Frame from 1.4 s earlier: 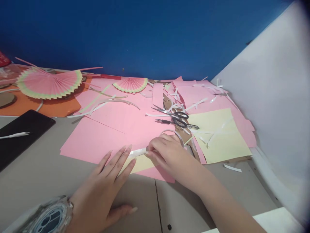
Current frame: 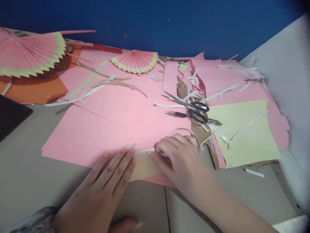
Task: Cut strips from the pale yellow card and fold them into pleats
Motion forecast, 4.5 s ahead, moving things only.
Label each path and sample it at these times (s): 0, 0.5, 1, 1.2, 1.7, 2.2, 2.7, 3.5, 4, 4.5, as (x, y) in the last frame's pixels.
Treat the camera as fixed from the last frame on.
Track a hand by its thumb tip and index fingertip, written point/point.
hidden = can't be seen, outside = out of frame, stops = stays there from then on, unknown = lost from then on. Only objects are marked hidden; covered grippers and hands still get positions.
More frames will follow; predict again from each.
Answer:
pale yellow card strip: (143, 167) (143, 166) (143, 166) (143, 167) (142, 168) (140, 167) (146, 167) (150, 168) (151, 165) (149, 169)
thin white tape roll: (185, 139) (182, 138) (182, 138) (183, 138) (187, 139) (188, 141) (189, 139) (184, 143) (189, 161) (200, 154)
left hand: (135, 214)/(137, 162) (134, 212)/(137, 161) (138, 215)/(139, 160) (141, 203)/(146, 155) (122, 197)/(134, 161) (98, 211)/(111, 172) (139, 213)/(147, 162) (140, 213)/(147, 163) (139, 211)/(143, 161) (146, 217)/(153, 167)
right hand: (155, 151)/(161, 157) (156, 150)/(161, 156) (155, 149)/(161, 155) (155, 150)/(160, 155) (153, 150)/(159, 155) (154, 150)/(160, 155) (155, 150)/(162, 152) (174, 140)/(172, 145) (183, 138)/(177, 141) (157, 153)/(160, 154)

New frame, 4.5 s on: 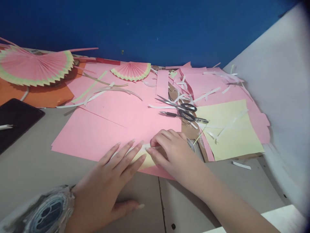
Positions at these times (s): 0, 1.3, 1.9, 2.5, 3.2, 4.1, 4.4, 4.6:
left hand: (141, 202)/(147, 159) (136, 204)/(143, 161) (135, 202)/(139, 156) (141, 196)/(146, 152) stops
right hand: (151, 147)/(153, 149) (154, 145)/(156, 152) (152, 146)/(157, 152) (152, 146)/(157, 151) (153, 144)/(157, 150) (155, 143)/(161, 149) (157, 143)/(165, 148) (158, 143)/(164, 148)

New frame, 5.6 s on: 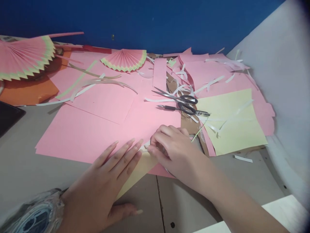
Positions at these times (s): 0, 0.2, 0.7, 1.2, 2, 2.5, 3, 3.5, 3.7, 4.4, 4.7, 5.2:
pale yellow card strip: (137, 172) (137, 172) (137, 172) (137, 172) (135, 174) (137, 171) (134, 178) stops
left hand: (138, 208)/(142, 156) (140, 205)/(143, 155) (141, 210)/(142, 154) (141, 206)/(144, 155) (140, 206)/(144, 155) (139, 209)/(142, 157) (141, 211)/(145, 160) (139, 209)/(142, 159) (138, 209)/(143, 159) (137, 212)/(143, 159) (138, 208)/(142, 159) (147, 200)/(146, 153)
right hand: (151, 145)/(156, 150) (149, 145)/(155, 149) (151, 144)/(154, 148) (152, 143)/(155, 148) (155, 141)/(157, 142) (155, 145)/(161, 148) (154, 149)/(157, 151) (151, 144)/(154, 148) (151, 142)/(153, 147) stops

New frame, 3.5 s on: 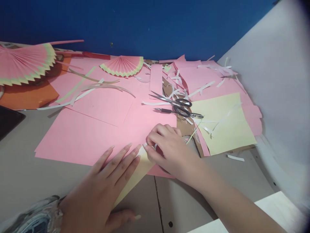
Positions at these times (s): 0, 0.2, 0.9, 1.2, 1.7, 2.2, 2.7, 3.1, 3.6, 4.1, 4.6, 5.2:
pale yellow card strip: (133, 179) (132, 178) (131, 180) (131, 179) (131, 179) (129, 182) (126, 184) (133, 179) (135, 179) (130, 178) (109, 174) (108, 176)
left hand: (137, 209)/(140, 160) (137, 209)/(141, 160) (135, 212)/(141, 160) (136, 209)/(140, 160) (145, 200)/(144, 154) (134, 203)/(142, 160) (128, 213)/(134, 174) (136, 191)/(144, 158) (143, 191)/(149, 156) (131, 193)/(139, 160) (139, 194)/(143, 156) (142, 197)/(145, 157)
right hand: (148, 145)/(151, 149) (148, 144)/(151, 148) (151, 144)/(151, 149) (151, 143)/(151, 149) (148, 144)/(149, 147) (148, 145)/(149, 148) (148, 145)/(149, 149) (148, 145)/(151, 148) (150, 145)/(151, 149) (153, 152)/(149, 147) (149, 149)/(153, 154) (151, 148)/(154, 154)

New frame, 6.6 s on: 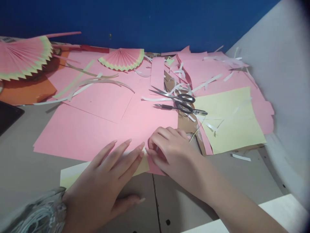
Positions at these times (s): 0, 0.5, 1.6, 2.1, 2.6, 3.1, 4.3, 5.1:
pale yellow card strip: (106, 171) (120, 170) (133, 168) (132, 169) (100, 202) (96, 196) (105, 183) (109, 178)
thin white tape roll: hidden hidden (171, 170) (171, 172) (162, 158) (167, 158) (152, 132) (152, 132)
left hand: (142, 191)/(143, 154) (129, 173)/(134, 155) (142, 167)/(149, 145) (143, 172)/(149, 148) (144, 164)/(128, 168) (137, 161)/(127, 168) (134, 150)/(125, 162) (134, 150)/(122, 162)
right hand: (153, 148)/(154, 152) (152, 148)/(155, 153) (155, 153)/(161, 160) (154, 156)/(163, 164) (154, 163)/(149, 156) (163, 157)/(166, 153) unknown

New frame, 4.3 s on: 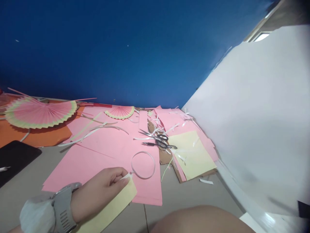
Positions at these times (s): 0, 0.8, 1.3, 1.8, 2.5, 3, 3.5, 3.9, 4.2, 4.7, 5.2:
pale yellow card strip: (110, 208) (113, 204) (112, 205) (108, 207) (103, 213) (103, 214) (106, 212) (107, 212) (108, 211) (113, 207) (121, 204)
black-handled scissors: (155, 136) (155, 136) (155, 136) (155, 136) (158, 139) (162, 138) (168, 173) (163, 197) (145, 188) (141, 189) (142, 189)
left hand: (132, 178)/(125, 190) (132, 178)/(122, 190) (131, 178)/(124, 190) (131, 176)/(122, 187) (132, 178)/(126, 189) (132, 177)/(127, 189) (133, 177)/(127, 191) (132, 175)/(122, 191) (131, 174)/(124, 190) (131, 177)/(124, 194) (130, 177)/(117, 192)

